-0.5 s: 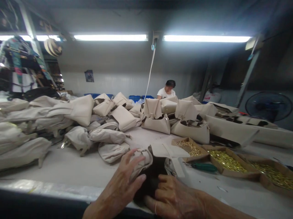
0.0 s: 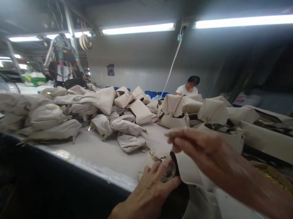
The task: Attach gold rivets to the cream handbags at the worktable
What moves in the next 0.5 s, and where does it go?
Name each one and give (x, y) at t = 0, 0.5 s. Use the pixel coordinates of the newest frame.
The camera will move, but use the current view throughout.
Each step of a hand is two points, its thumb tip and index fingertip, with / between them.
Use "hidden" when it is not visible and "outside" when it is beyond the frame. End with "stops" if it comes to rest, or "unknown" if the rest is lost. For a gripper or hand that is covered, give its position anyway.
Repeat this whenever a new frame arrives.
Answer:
cream handbag with flap and dark lining: (187, 190) (185, 180)
left hand: (167, 191)/(185, 179) (170, 189)/(172, 189)
right hand: (174, 141)/(163, 141) (148, 138)/(142, 138)

